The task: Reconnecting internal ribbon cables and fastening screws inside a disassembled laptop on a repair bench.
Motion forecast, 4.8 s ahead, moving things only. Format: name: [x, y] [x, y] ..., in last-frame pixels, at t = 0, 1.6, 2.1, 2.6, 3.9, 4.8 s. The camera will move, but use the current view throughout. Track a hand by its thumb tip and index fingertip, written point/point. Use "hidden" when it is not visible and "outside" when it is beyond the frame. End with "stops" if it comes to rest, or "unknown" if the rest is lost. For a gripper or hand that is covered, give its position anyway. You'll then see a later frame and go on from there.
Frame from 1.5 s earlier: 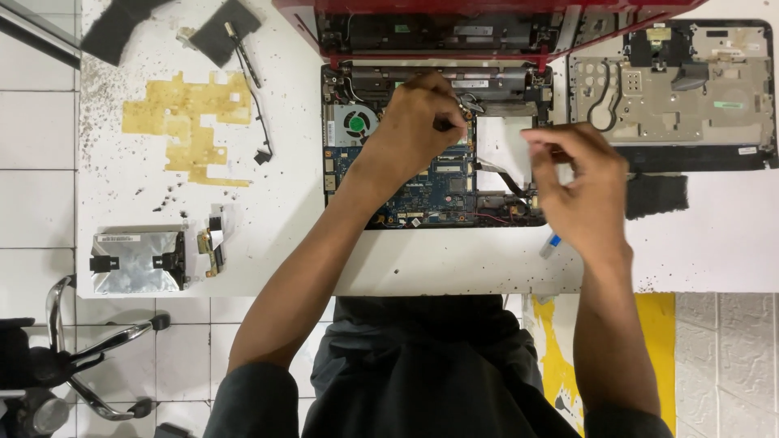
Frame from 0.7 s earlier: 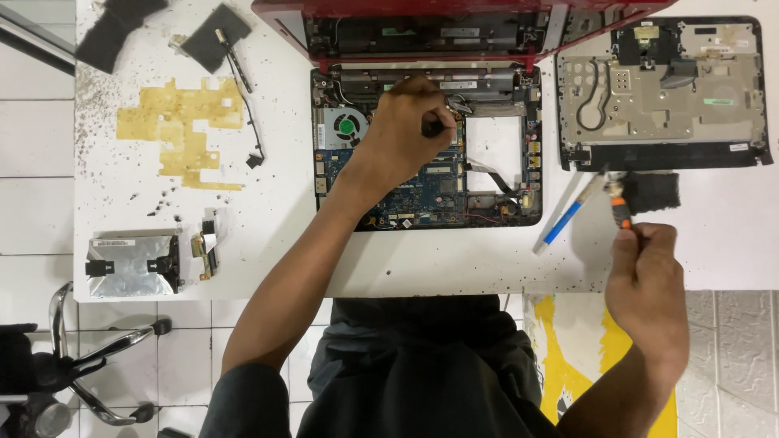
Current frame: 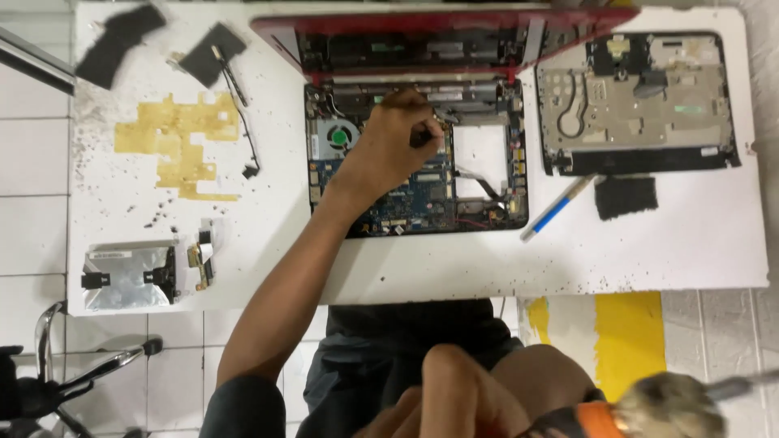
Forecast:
orange and black screwdriver: [599, 421] [698, 303] [584, 216] [601, 213] [541, 258] [512, 251]
left hand: [439, 137]/[438, 136] [435, 142]/[433, 142] [436, 142]/[435, 142] [433, 145]/[435, 146] [137, 230]/[144, 220] [208, 215]/[215, 215]
right hand: outside/[528, 398] [625, 243]/[566, 292] [534, 208]/[553, 228] [572, 217]/[584, 241] [526, 264]/[536, 254] [516, 263]/[513, 249]

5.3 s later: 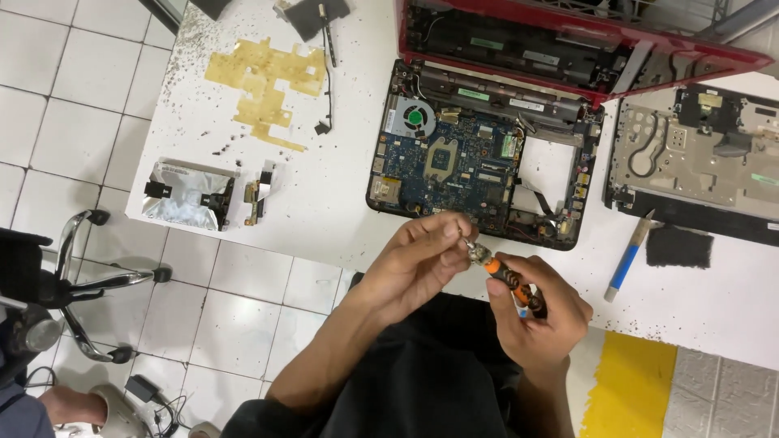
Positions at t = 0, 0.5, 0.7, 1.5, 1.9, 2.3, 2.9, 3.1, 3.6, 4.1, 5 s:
orange and black screwdriver: [503, 274] [497, 274] [495, 274] [486, 273] [477, 269] [486, 266] [492, 264] [493, 263] [496, 263] [499, 265] [503, 285]
left hand: [459, 232]/[471, 235] [449, 236]/[462, 241] [448, 242]/[460, 240] [438, 244]/[449, 236] [399, 230]/[404, 224] [216, 150]/[223, 150] [210, 167]/[214, 166] [205, 162]/[208, 159] [210, 149]/[207, 148] [285, 179]/[273, 179] [456, 255]/[450, 213]
right hand: [491, 279]/[504, 256] [486, 276]/[502, 257] [485, 277]/[502, 258] [478, 279]/[488, 256] [477, 276]/[472, 264] [483, 273]/[482, 257] [490, 270]/[488, 257] [492, 267]/[490, 256] [497, 270]/[492, 257] [499, 271]/[496, 259] [495, 290]/[510, 267]

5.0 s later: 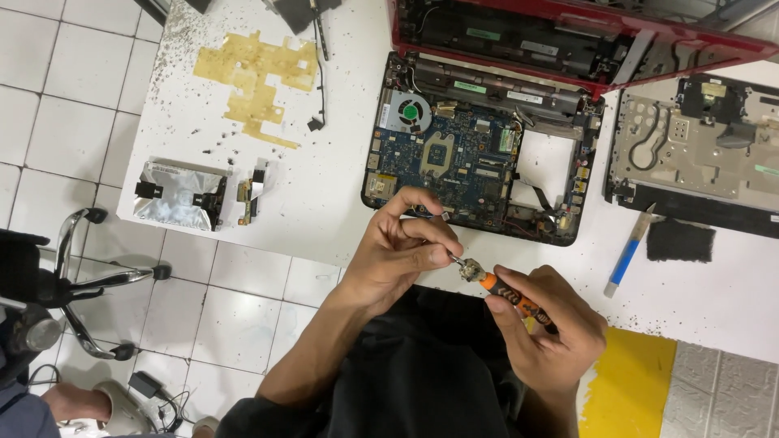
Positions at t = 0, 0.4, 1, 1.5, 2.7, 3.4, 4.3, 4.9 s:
orange and black screwdriver: [497, 287] [507, 286] [524, 284] [641, 241] [577, 130] [566, 131] [552, 131] [552, 134]
tiny screw: [450, 254] [464, 258] [491, 263] [593, 196] hidden hidden hidden hidden
left hand: [448, 256]/[441, 213] [459, 259]/[437, 217] [489, 269]/[477, 231] [469, 160]/[503, 150] [481, 150]/[502, 149] [479, 153]/[506, 148] stops
right hand: [488, 292]/[503, 268] [500, 290]/[510, 268] [522, 289]/[517, 269] [638, 248]/[652, 236] [568, 133]/[561, 133] [554, 129]/[547, 130] [528, 147]/[561, 120] [546, 139]/[553, 133]

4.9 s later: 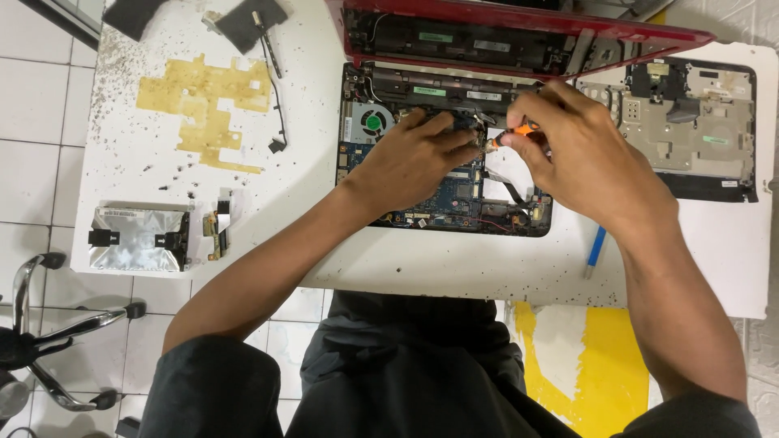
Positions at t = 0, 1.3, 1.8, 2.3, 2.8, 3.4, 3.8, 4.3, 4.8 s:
right hand: [512, 138]/[519, 132] [515, 145]/[510, 145] [515, 157]/[502, 114] [527, 141]/[530, 155] [529, 130]/[518, 150] [497, 153]/[518, 149] [489, 151]/[522, 143] [516, 158]/[515, 153] [529, 137]/[518, 147]

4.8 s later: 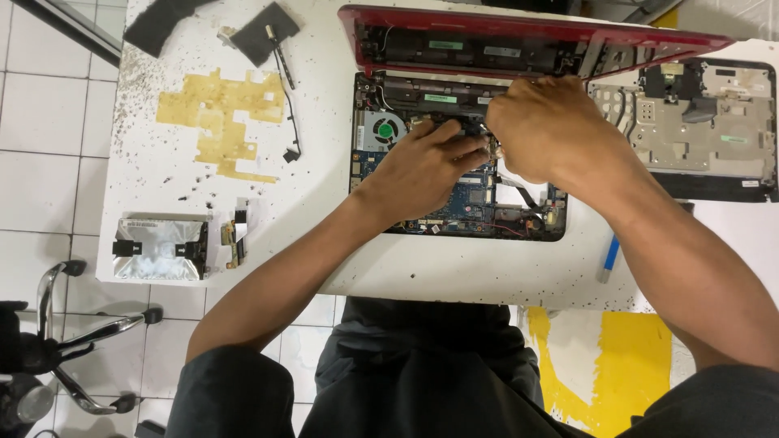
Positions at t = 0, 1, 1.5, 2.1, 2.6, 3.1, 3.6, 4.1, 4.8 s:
orange and black screwdriver: hidden hidden [561, 169] [529, 253] [489, 259] [485, 258] [477, 257] [469, 293] [458, 294]
left hand: [450, 169]/[483, 157] [456, 176]/[490, 157] [463, 180]/[483, 161] [226, 215]/[235, 199] [188, 216]/[187, 214] [191, 208]/[186, 214] [238, 221]/[231, 227] [382, 256]/[382, 223] [404, 267]/[406, 242]
right hand: [540, 143]/[529, 153] [505, 153]/[541, 150] [553, 175]/[555, 164] [538, 256]/[527, 244] [493, 263]/[488, 252] [486, 261]/[483, 250] [477, 261]/[475, 250] [469, 296]/[474, 279] [453, 295]/[461, 275]

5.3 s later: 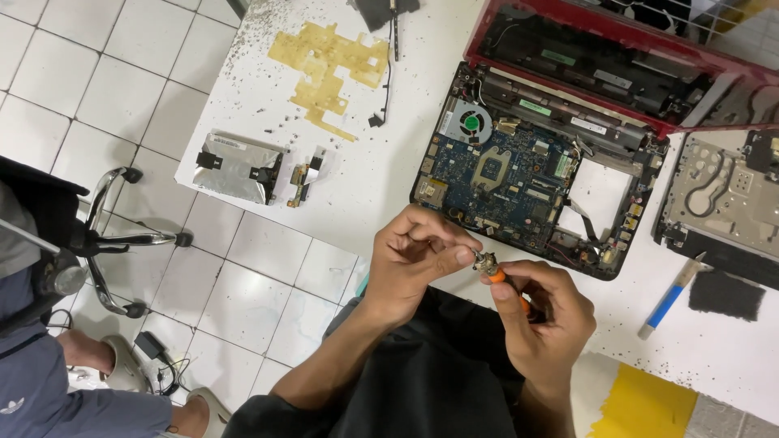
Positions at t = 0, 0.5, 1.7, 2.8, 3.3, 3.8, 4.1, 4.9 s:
orange and black screwdriver: [503, 282] [494, 284] [527, 285] [516, 283] [516, 285] [519, 287] [515, 287] [509, 289]
left hand: [470, 254]/[451, 239] [462, 256]/[436, 244] [301, 136]/[301, 129] [292, 150]/[286, 153] [287, 156]/[281, 162] [281, 158]/[275, 162] [288, 159]/[283, 155] [296, 140]/[290, 153]
right hand: [495, 283]/[505, 266] [488, 284]/[498, 268] [521, 285]/[525, 272] [509, 285]/[515, 271] [510, 286]/[514, 274] [510, 288]/[515, 276] [508, 290]/[512, 278] [502, 290]/[505, 278]

